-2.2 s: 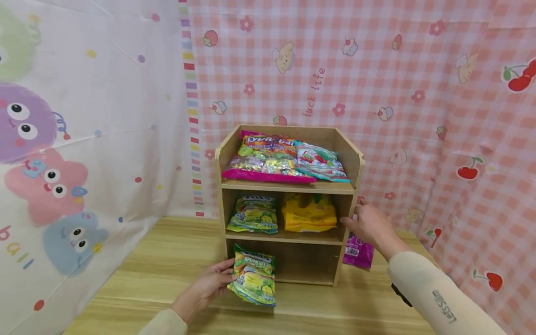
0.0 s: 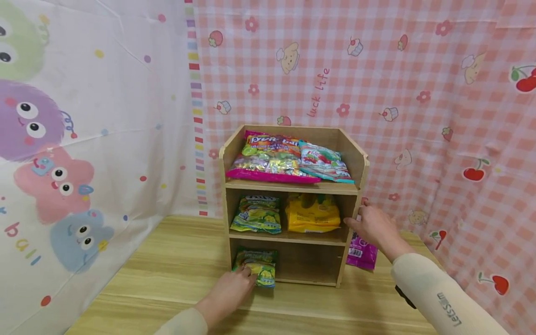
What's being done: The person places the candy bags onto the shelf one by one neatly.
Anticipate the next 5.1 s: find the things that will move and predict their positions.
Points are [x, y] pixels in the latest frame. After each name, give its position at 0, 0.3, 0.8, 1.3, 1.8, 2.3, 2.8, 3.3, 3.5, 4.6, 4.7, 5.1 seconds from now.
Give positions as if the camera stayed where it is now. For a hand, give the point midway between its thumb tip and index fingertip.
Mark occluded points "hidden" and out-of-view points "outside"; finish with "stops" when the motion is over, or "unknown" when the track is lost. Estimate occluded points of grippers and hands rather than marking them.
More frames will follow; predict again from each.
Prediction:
green and yellow candy bag: [255, 268] [257, 266] [258, 261] [259, 258] stops
left hand: [252, 277] [255, 275] [254, 272] [259, 268] [256, 268] [254, 268] [258, 266] [266, 267] [265, 268] [246, 267] stops

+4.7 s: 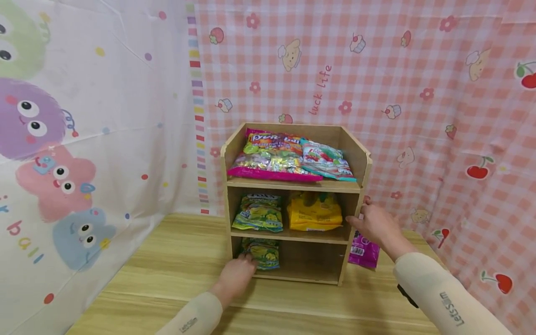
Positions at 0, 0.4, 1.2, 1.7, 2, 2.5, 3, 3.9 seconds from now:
left hand: [247, 265] [244, 266] [234, 261] [225, 239] [226, 223] [231, 212] [231, 215] [230, 216]

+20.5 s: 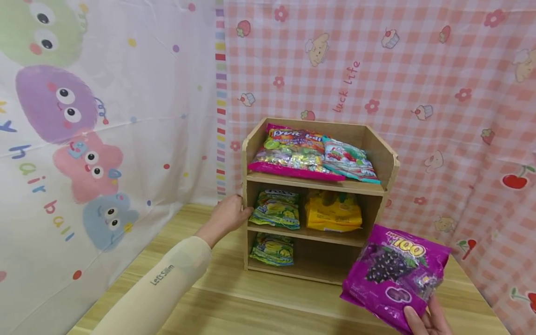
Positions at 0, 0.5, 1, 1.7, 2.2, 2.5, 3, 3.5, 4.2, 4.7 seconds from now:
purple grape candy bag: [395, 276] [364, 286] [334, 295] [321, 268] [323, 269] [322, 267] [323, 264] [322, 258] stops

